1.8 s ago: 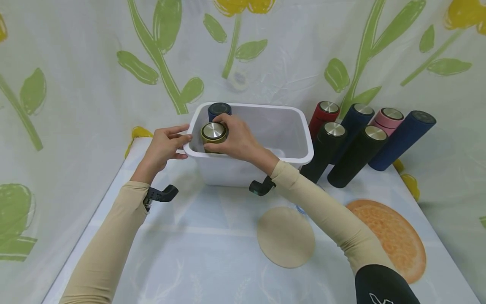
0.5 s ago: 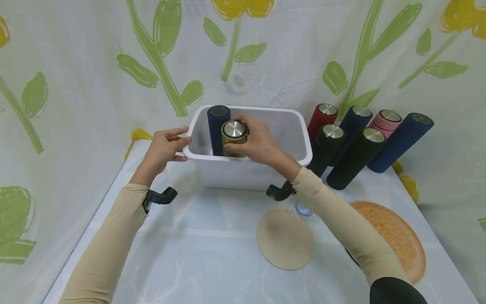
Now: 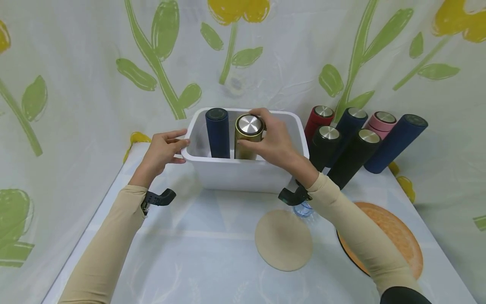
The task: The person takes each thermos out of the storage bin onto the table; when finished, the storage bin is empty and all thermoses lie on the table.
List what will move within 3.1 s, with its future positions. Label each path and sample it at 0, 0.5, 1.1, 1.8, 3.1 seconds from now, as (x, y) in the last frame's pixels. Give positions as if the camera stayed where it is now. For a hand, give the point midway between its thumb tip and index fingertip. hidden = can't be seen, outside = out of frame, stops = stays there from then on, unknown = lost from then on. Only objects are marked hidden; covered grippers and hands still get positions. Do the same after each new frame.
gold thermos: (248, 139) (256, 134) (267, 129) (290, 137) hidden
right hand: (242, 129) (255, 123) (275, 122) (310, 133) unknown

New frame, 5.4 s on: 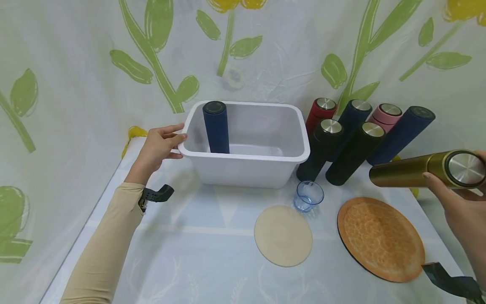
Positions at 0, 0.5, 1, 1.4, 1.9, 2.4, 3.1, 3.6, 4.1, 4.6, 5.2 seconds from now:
gold thermos: (419, 171) (400, 169) (388, 168) (385, 164) (382, 159) (384, 159) (380, 158) (392, 159) stops
right hand: (453, 163) (425, 157) (411, 153) (406, 149) (399, 138) (402, 135) (407, 134) (415, 131) (407, 128) (369, 129) (342, 133)

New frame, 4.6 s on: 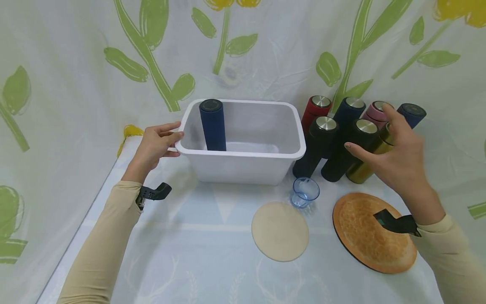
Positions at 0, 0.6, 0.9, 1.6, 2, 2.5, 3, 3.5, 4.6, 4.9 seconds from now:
right hand: (363, 126) (336, 130) (328, 129) (307, 131) (297, 130) (282, 126) (270, 118) (258, 114) (233, 109) (225, 108)

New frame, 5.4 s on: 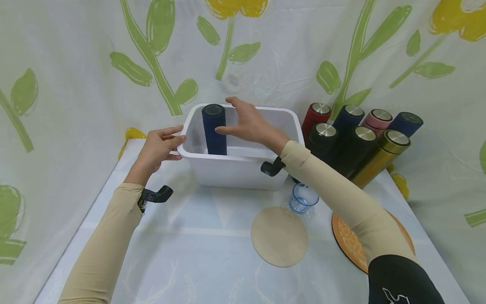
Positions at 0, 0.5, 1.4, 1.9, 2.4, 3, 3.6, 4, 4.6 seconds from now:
navy blue thermos with dark lid: (215, 131) (215, 131) (214, 132) (217, 133) (221, 130) (227, 122) (243, 124) (257, 129) (285, 140)
right hand: (219, 114) (212, 114) (206, 117) (209, 120) (214, 118) (226, 113) (249, 121) (271, 129) (312, 143)

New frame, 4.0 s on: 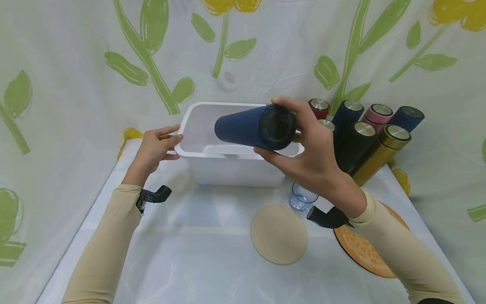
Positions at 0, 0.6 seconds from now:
navy blue thermos with dark lid: (251, 127) (279, 139)
right hand: (265, 128) (305, 142)

